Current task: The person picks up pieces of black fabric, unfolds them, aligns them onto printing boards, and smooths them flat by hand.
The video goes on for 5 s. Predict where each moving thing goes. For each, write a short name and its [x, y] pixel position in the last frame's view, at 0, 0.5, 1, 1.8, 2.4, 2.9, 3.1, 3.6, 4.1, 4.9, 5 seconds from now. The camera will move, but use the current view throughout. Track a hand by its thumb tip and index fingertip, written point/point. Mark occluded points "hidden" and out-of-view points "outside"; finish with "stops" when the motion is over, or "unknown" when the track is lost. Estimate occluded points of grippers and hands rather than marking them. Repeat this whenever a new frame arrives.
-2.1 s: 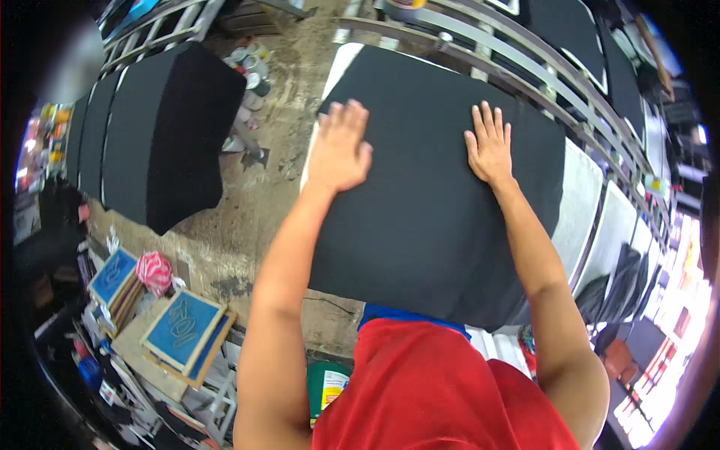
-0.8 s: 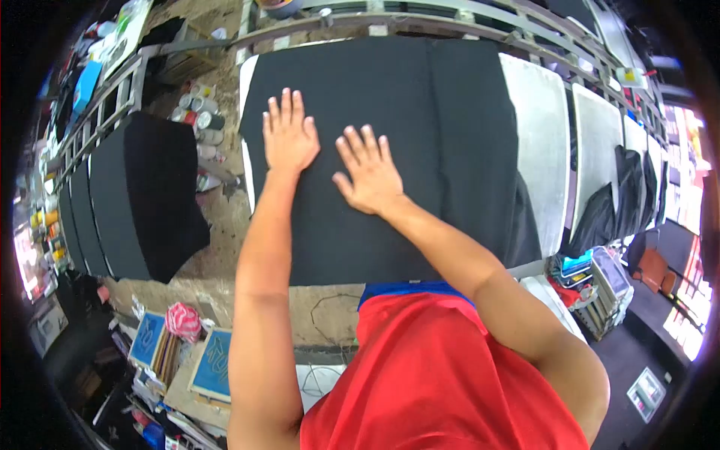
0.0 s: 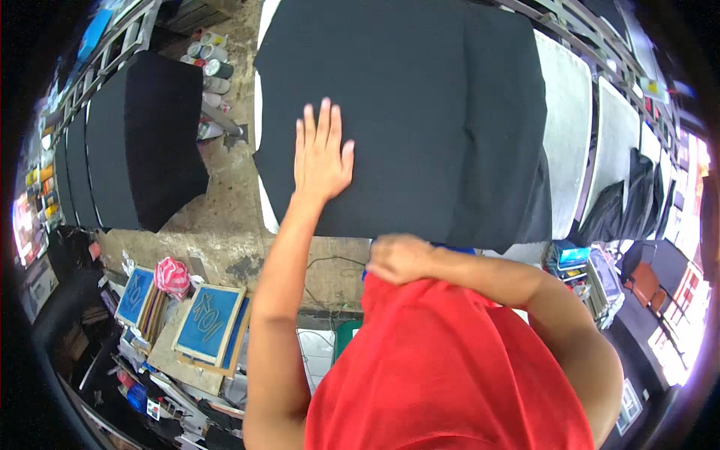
black fabric panel: [388, 118] [388, 118] [388, 118] [380, 117] [378, 115] [374, 111] [373, 113] [373, 107] [371, 101] [362, 110] [362, 110]
left hand: [349, 146]/[340, 113] [373, 202]/[363, 168] [427, 238]/[436, 214] [456, 90]/[488, 78] [487, 60]/[467, 49] [474, 79]/[479, 71] [487, 81]/[473, 68] [474, 82]/[484, 69] [473, 31]/[481, 17] [459, 30]/[461, 4] [460, 20]/outside
right hand: [379, 267]/[378, 256] [431, 168]/[449, 138] [462, 270]/[470, 253] [444, 227]/[466, 201] [433, 192]/[458, 171] [425, 217]/[429, 201] [405, 192]/[416, 158] [459, 223]/[471, 207] [448, 246]/[453, 243] [438, 290]/[442, 281] [440, 302]/[442, 294]

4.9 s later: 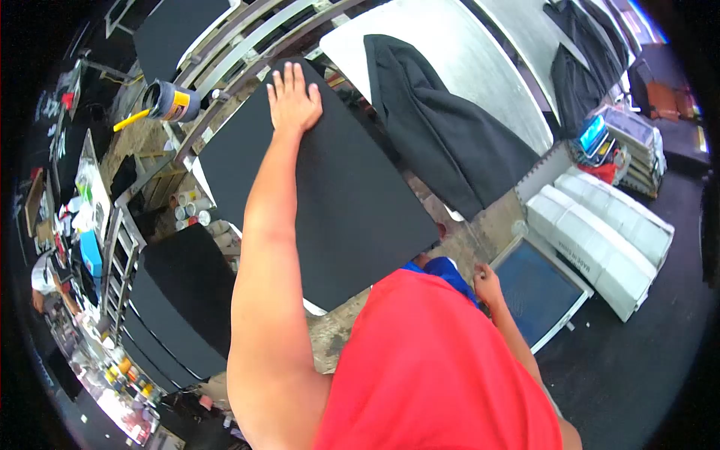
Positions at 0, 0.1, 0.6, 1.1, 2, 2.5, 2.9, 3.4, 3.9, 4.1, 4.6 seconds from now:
left hand: [314, 84]/[296, 63] [308, 75]/[290, 56] [312, 99]/[294, 77] [368, 176]/[365, 143] [299, 183]/[277, 164] [328, 303]/[303, 305] [395, 305]/[393, 308] [337, 286]/[341, 290] [339, 299]/[347, 296] [339, 291]/[346, 292] [360, 285]/[342, 297]
right hand: [477, 272]/[477, 262] [485, 279]/[485, 272] [491, 284]/[492, 277] [488, 268]/[489, 261] [472, 254]/[470, 246] [514, 240]/[512, 235] [556, 253]/[555, 252] [585, 233]/[582, 230] [583, 206]/[580, 204] [585, 186]/[582, 185] [582, 165]/[580, 164]

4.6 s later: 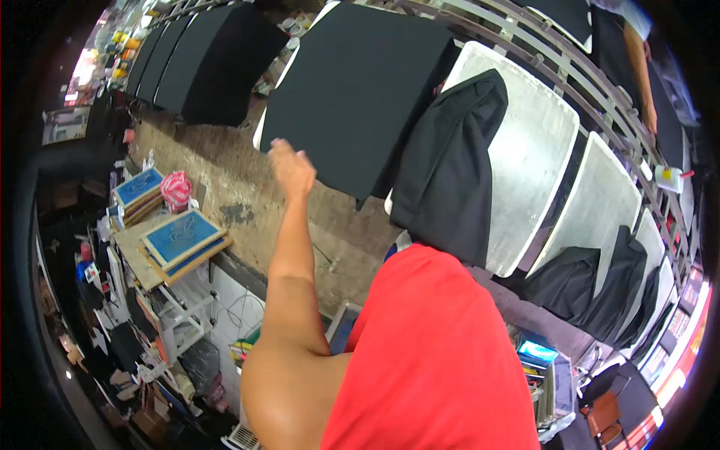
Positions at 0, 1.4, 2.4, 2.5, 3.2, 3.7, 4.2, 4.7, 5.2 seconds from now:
black fabric panel: [447, 169] [447, 169] [589, 333] [592, 342] [623, 328] [633, 349] [652, 336] [662, 321] [653, 333]
left hand: [294, 154]/[278, 145] [308, 156]/[291, 142] [638, 350]/[636, 348] [636, 361]/[634, 359] [644, 361]/[657, 330] [651, 402]/[668, 382] unknown
right hand: [504, 330]/[503, 329] [518, 312]/[516, 313] [469, 380]/[466, 379] [471, 378]/[469, 377] [643, 379]/[655, 368] [654, 396]/[661, 389] unknown

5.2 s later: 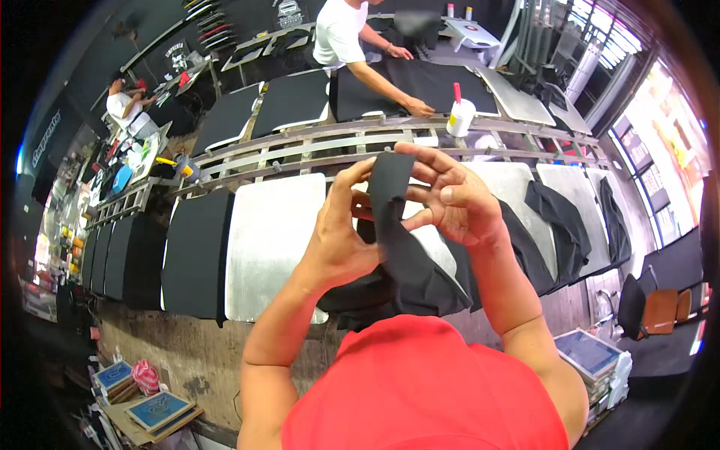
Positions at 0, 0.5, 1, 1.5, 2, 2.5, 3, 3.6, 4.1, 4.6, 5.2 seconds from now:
black fabric panel: [396, 231] [391, 223] [387, 224] [353, 247] [391, 239] [392, 247] [423, 283] [421, 275] [438, 258] [311, 157] [390, 271]
left hand: [404, 233]/[377, 162] [408, 261]/[367, 176] [359, 204]/[365, 205] [340, 186]/[355, 180] [315, 238]/[340, 211] [331, 240]/[343, 204] [393, 276]/[415, 230] [402, 263]/[407, 246] [392, 225]/[400, 210] [161, 190]/[175, 180] [371, 255]/[362, 225]
right hand: [444, 191]/[402, 148] [395, 203]/[406, 155] [421, 177]/[430, 162] [381, 235]/[376, 208] [448, 206]/[429, 176] [470, 214]/[447, 181] [418, 211]/[412, 211] [471, 284]/[482, 276] [497, 222]/[494, 214] [505, 201]/[498, 166] [393, 226]/[373, 219]

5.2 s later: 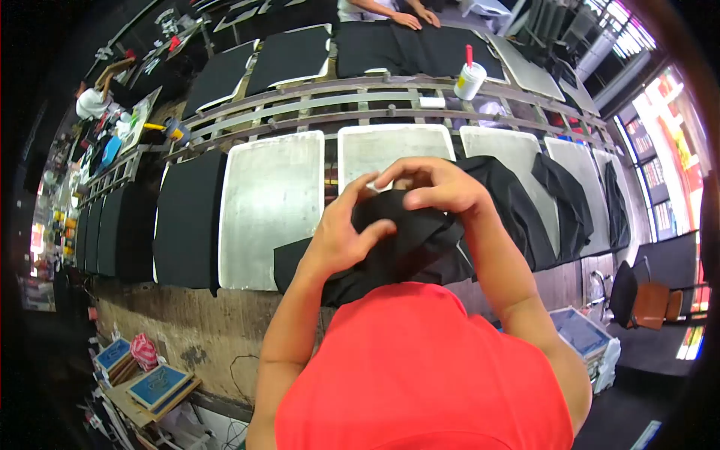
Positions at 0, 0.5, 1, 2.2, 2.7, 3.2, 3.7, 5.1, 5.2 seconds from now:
black fabric panel: [399, 238] [385, 192] [409, 199] [430, 214] [402, 197] [387, 239] [385, 254] [388, 220] [388, 216]
left hand: [382, 221]/[372, 188] [310, 161]/[312, 154] [388, 185]/[377, 165] [408, 199]/[413, 161] [280, 213]/[273, 201] [286, 236]/[298, 232] [304, 276]/[302, 271] [243, 218]/[249, 209] [236, 215]/[242, 205]
right hand: [411, 190]/[387, 181] [463, 154]/[445, 146] [455, 152]/[449, 140] [456, 172]/[458, 162] [544, 188]/[534, 175] [494, 230]/[478, 231] [475, 251]/[469, 250] [542, 180]/[532, 177] [547, 177]/[538, 173]

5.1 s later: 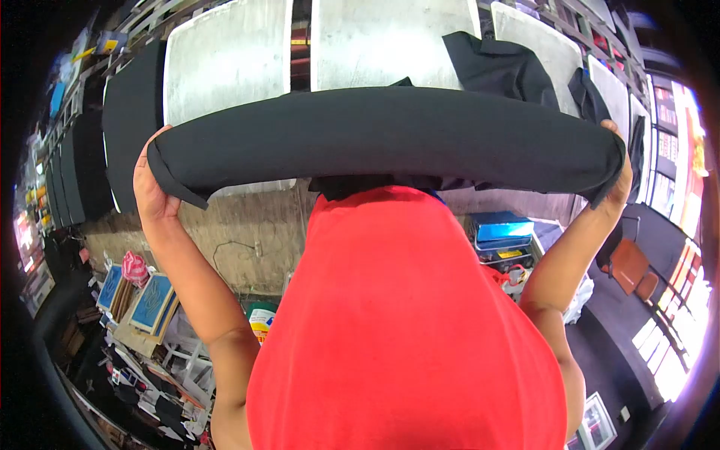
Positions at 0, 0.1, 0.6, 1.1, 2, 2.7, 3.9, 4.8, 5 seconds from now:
black fabric panel: [385, 135] [386, 130] [544, 212] [360, 102] [246, 150] [446, 417] [378, 93] [373, 100] [370, 99]

